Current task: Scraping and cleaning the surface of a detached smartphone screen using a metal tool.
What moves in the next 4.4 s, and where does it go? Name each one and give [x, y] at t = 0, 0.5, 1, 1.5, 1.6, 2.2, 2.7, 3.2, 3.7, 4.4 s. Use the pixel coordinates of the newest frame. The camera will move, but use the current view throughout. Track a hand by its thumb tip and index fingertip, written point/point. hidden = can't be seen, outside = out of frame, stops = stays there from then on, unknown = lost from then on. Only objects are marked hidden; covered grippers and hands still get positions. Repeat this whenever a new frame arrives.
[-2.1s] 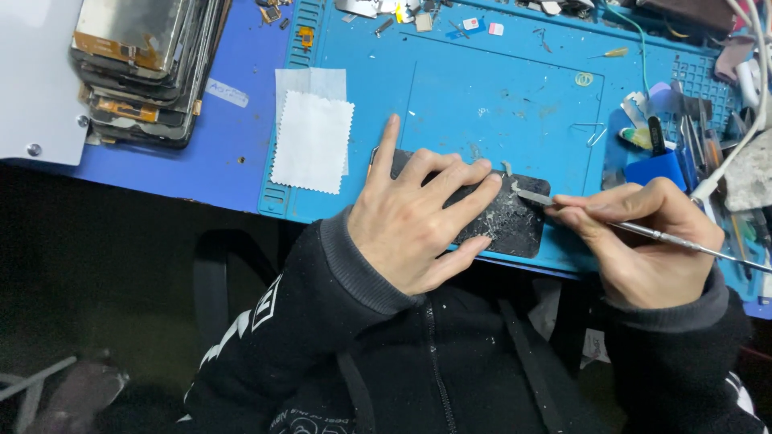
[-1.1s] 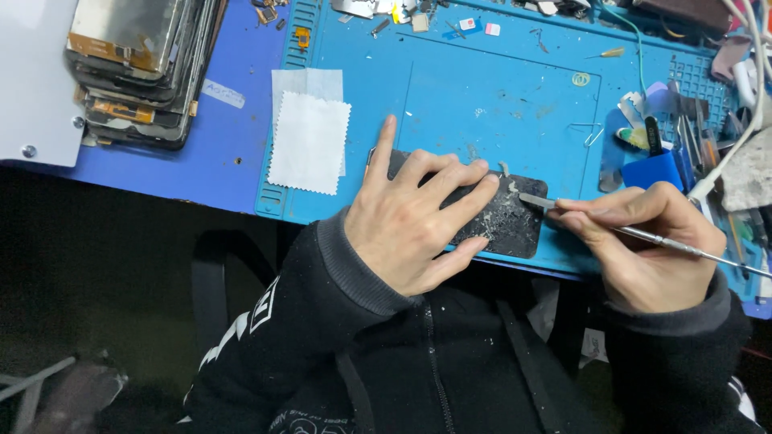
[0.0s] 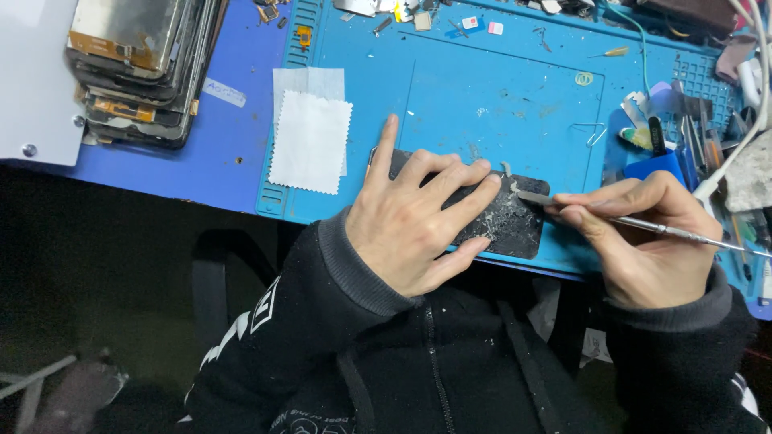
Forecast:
metal scraper tool with flat blade: [654, 227] [671, 186] [659, 200] [663, 200] [661, 198] [661, 205] [662, 199] [648, 207] [660, 206] [671, 206]
right hand: [578, 206]/[612, 218] [600, 183]/[628, 165] [578, 190]/[612, 199] [582, 192]/[613, 199] [580, 190]/[613, 199] [579, 193]/[610, 203] [578, 192]/[608, 200] [574, 201]/[590, 206] [582, 195]/[602, 200] [586, 191]/[619, 201]

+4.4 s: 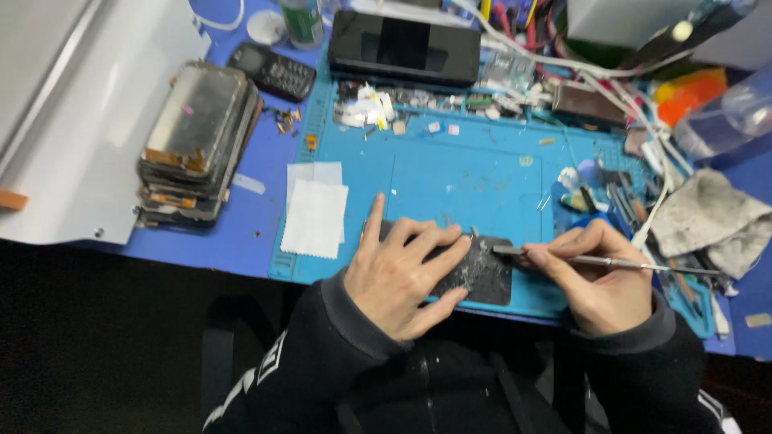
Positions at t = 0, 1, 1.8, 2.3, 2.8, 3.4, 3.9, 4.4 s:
metal scraper tool with flat blade: [603, 262] [584, 277] [595, 280] [587, 277] [589, 281] [587, 280] [591, 283] [594, 284]
right hand: [537, 253]/[564, 260] [523, 264]/[548, 269] [531, 266]/[557, 275] [525, 264]/[554, 270] [525, 268]/[552, 277] [525, 267]/[551, 272] [525, 268]/[555, 281] [529, 269]/[557, 281]

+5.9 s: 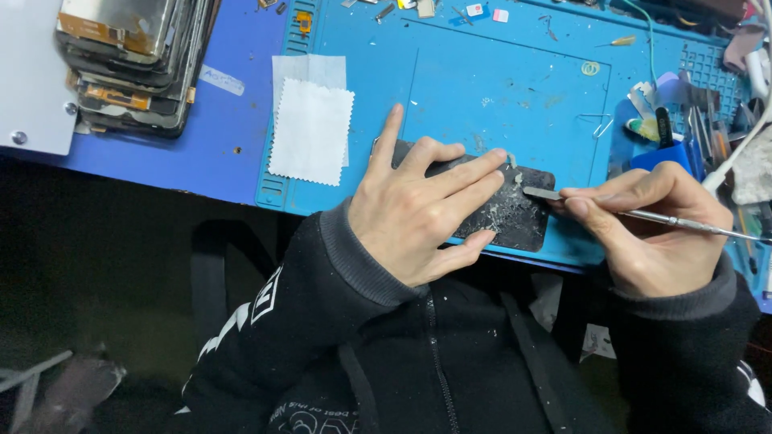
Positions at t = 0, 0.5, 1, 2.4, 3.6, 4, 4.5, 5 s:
metal scraper tool with flat blade: [666, 219] [667, 219] [655, 220] [643, 228] [656, 228] [650, 231] stops
right hand: [580, 198]/[613, 213] [582, 198]/[617, 213] [570, 202]/[605, 214] [560, 206]/[589, 215] [572, 199]/[609, 218] [567, 200]/[606, 212] [565, 204]/[601, 216] [570, 202]/[604, 220]

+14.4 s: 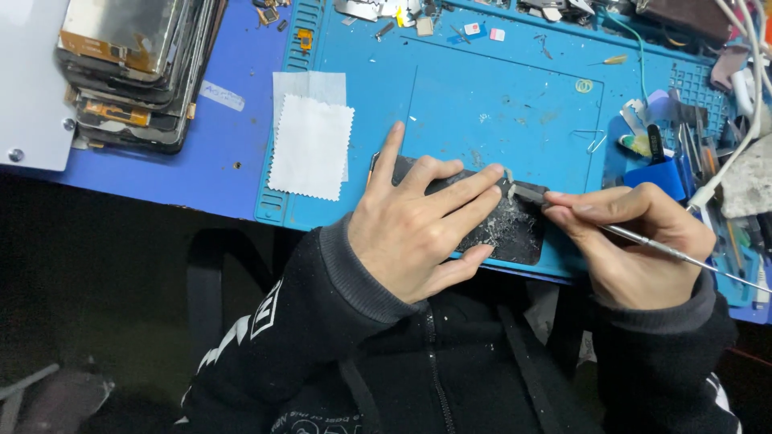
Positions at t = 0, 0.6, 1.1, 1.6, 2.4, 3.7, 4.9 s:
metal scraper tool with flat blade: [645, 242] [656, 237] [643, 241] [641, 244] [645, 241] [658, 220] [650, 225]
right hand: [562, 211]/[590, 224] [574, 208]/[604, 222] [561, 212]/[590, 226] [564, 215]/[596, 230] [567, 211]/[596, 226] [584, 200]/[605, 211] [577, 204]/[598, 217]

